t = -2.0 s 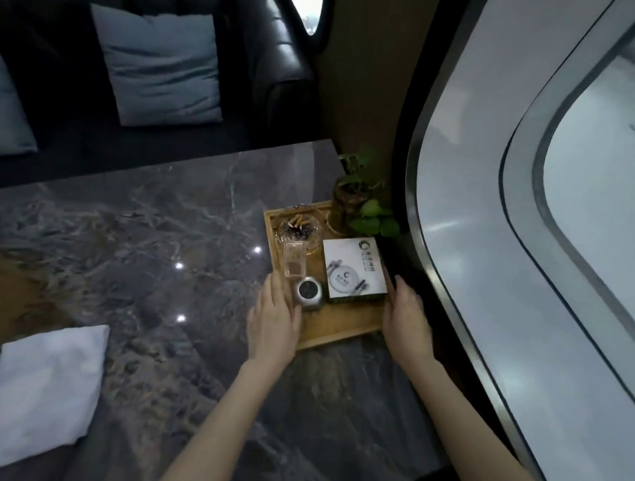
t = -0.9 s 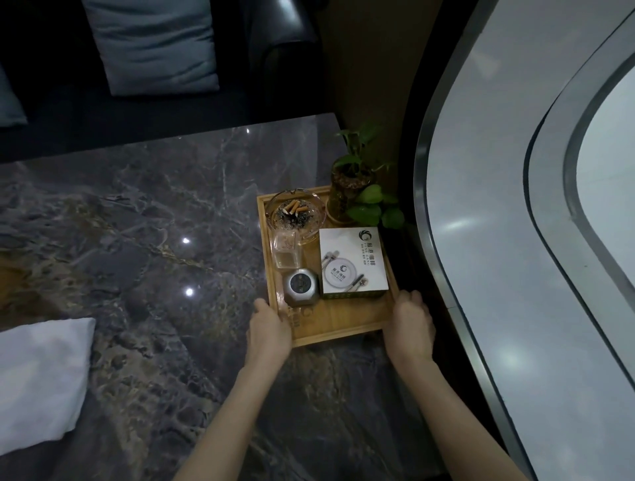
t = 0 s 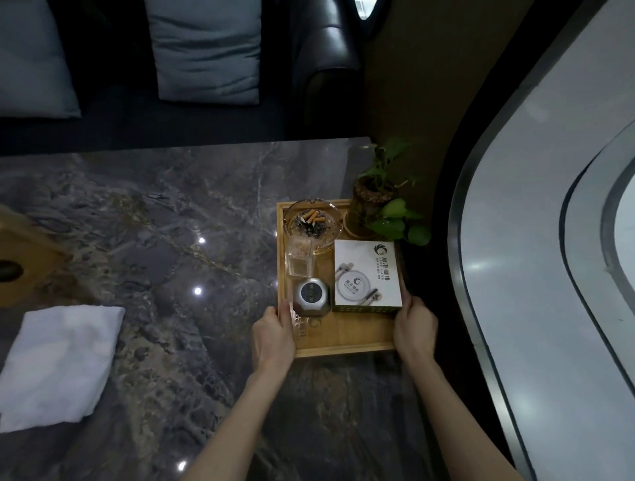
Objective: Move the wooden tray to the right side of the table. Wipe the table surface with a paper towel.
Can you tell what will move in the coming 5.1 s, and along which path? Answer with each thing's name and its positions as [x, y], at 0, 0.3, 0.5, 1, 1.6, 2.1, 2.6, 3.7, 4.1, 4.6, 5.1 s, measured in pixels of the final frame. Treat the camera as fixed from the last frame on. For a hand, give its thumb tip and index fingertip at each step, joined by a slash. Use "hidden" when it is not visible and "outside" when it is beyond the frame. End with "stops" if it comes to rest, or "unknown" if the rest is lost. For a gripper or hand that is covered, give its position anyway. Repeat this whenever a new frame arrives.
wooden tray with plant and small items: [340, 278] [292, 266] [250, 273] [196, 304] [189, 307] [192, 308] [187, 309] stops
white folded towel: [60, 365] [60, 365] [60, 365] [60, 365] [60, 365] [60, 365] [60, 365] [41, 384] [98, 378] [282, 344] [385, 272]
left hand: [283, 297]/[288, 320] [228, 291]/[235, 318] [179, 302]/[188, 325] [121, 336]/[134, 353] [120, 338]/[124, 356] [113, 352]/[120, 357] [9, 353]/[20, 358] [28, 400]/[42, 379] [44, 395]/[64, 345] [262, 340]/[273, 306] [313, 291]/[312, 280]
right hand: [409, 292]/[403, 303] [368, 283]/[363, 289] [324, 288]/[322, 303] [265, 315]/[265, 333] [251, 325]/[252, 343] [245, 329]/[259, 344] [70, 312]/[72, 327] outside/[12, 360] [126, 352]/[127, 343] [335, 337]/[290, 324] [407, 240]/[381, 245]

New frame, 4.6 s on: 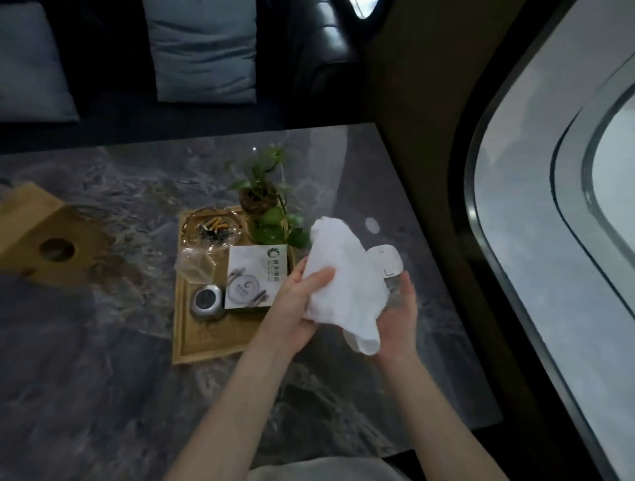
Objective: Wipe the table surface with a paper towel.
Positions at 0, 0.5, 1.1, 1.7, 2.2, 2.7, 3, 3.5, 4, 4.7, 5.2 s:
white folded towel: [344, 282] [424, 216] [376, 217] [385, 200] [362, 208] [377, 188] [361, 206] [389, 245] [343, 266] [99, 332] [105, 323]
left hand: [339, 268]/[332, 252] [353, 248]/[348, 241] [344, 243]/[320, 226] [342, 245]/[317, 229] [340, 244]/[310, 230] [342, 241]/[312, 229] [345, 239]/[313, 226] [337, 232]/[317, 230] [322, 252]/[321, 244] [53, 312]/[72, 287] [74, 329]/[80, 297]
right hand: [393, 268]/[350, 264] [441, 187]/[417, 196] [363, 210]/[367, 199] [357, 203]/[371, 178] [332, 226]/[334, 196] [353, 188]/[360, 168] [338, 212]/[332, 192] [367, 231]/[359, 241] [353, 218]/[313, 231] [129, 323]/[137, 309] [134, 299]/[129, 287]

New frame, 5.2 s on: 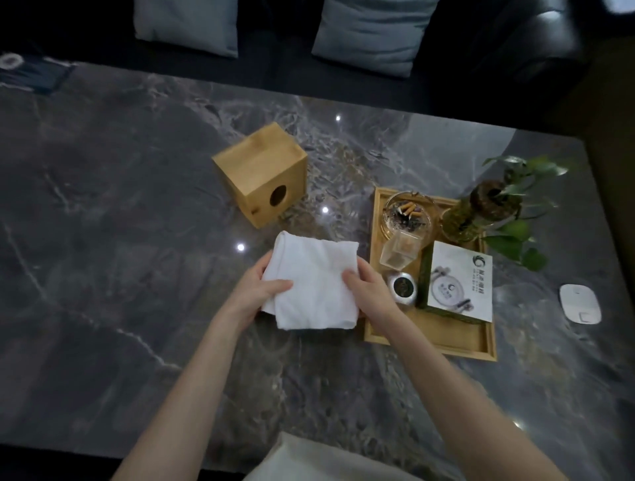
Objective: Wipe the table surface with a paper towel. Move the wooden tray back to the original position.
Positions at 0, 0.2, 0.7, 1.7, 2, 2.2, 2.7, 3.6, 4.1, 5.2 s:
wooden tray with plant and small items: [430, 272] [430, 272] [430, 272] [425, 269] [427, 270] [428, 271] [434, 274] [584, 267] [572, 293] [568, 302]
white folded towel: [313, 282] [311, 288] [310, 289] [299, 291] stops
left hand: [302, 283]/[290, 248] [291, 286]/[263, 261] [298, 311]/[281, 291] [375, 313]/[365, 311] [378, 305]/[367, 301] [377, 290]/[373, 300] [388, 285]/[389, 315] [547, 285]/[555, 322] [544, 303]/[540, 331] [548, 319]/[521, 339]
right hand: [345, 269]/[337, 254] [340, 274]/[348, 249] [342, 327]/[342, 309] [492, 340]/[490, 346] [503, 337]/[499, 345] [500, 334]/[497, 339] [513, 297]/[498, 331] outside outside outside

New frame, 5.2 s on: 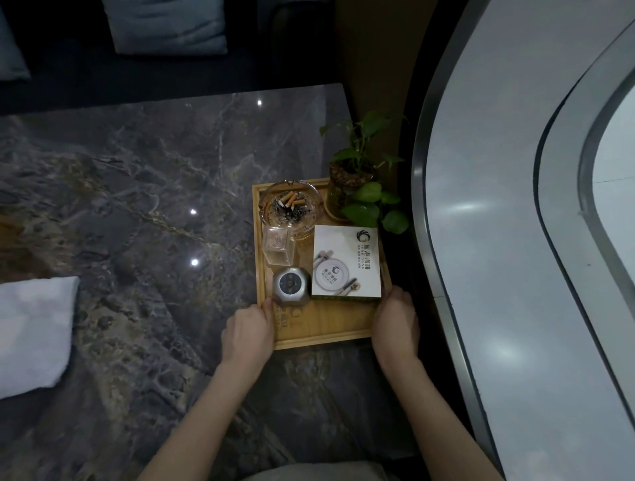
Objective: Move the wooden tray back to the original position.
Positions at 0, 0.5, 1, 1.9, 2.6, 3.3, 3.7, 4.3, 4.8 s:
wooden tray with plant and small items: [320, 262] [320, 260] [321, 259] [320, 231] [321, 215] [323, 217] stops
left hand: [265, 292]/[260, 317] [266, 296]/[257, 315] [288, 355]/[259, 320] [295, 322]/[264, 289] [295, 305]/[267, 270] [287, 286]/[258, 254] [293, 287]/[263, 253] [293, 285]/[264, 253] [300, 286]/[269, 255]
right hand: [392, 297]/[390, 299] [397, 314]/[395, 293] [344, 363]/[366, 322] [328, 337]/[362, 293] [328, 312]/[361, 272] [351, 298]/[366, 263] [353, 285]/[373, 255] [353, 285]/[373, 255] [358, 278]/[380, 255]

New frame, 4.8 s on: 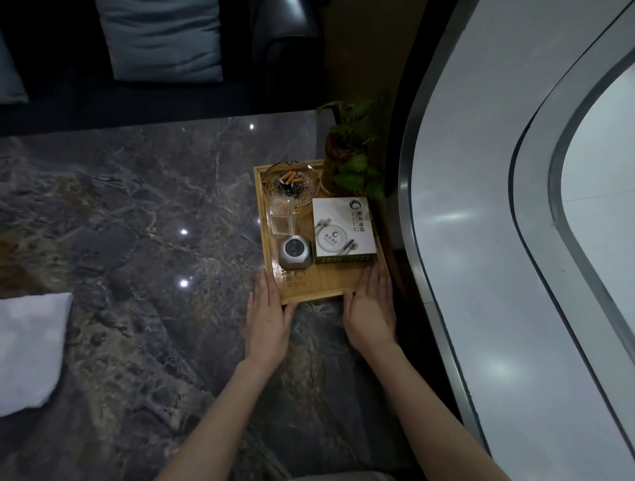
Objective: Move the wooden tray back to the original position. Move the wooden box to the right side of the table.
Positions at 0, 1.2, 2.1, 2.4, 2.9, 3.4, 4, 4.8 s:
wooden tissue box with oval hole: outside outside outside outside outside [26, 191] [300, 284] [331, 400]
left hand: [295, 297]/[265, 267] [256, 280]/[252, 276] outside outside outside outside [293, 360]/[213, 279] [313, 443]/[309, 409]
right hand: [351, 288]/[372, 266] [309, 292]/[325, 296] outside outside outside [39, 166]/[29, 185] [339, 284]/[329, 279] [343, 361]/[346, 392]

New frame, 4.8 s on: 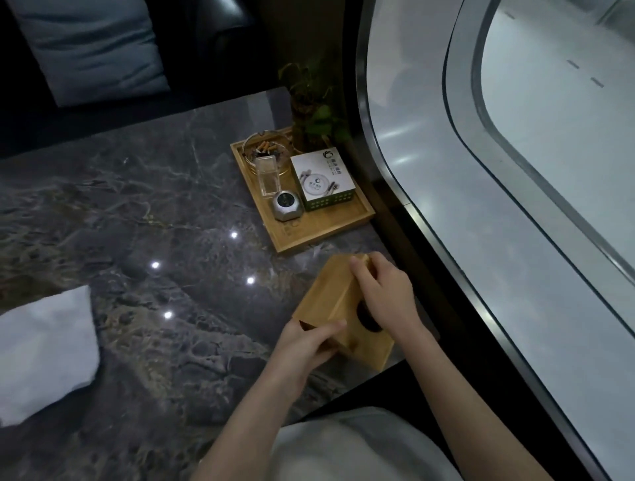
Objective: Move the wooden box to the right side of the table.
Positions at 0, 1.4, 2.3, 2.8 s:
wooden tissue box with oval hole: [349, 310] [332, 307] [348, 273] [359, 254]
left hand: [345, 323]/[334, 311] [311, 306]/[294, 273] [329, 274]/[323, 240] [344, 243]/[340, 215]
right hand: [353, 257]/[361, 280] [342, 330]/[357, 286] [348, 303]/[370, 273] [346, 281]/[378, 259]

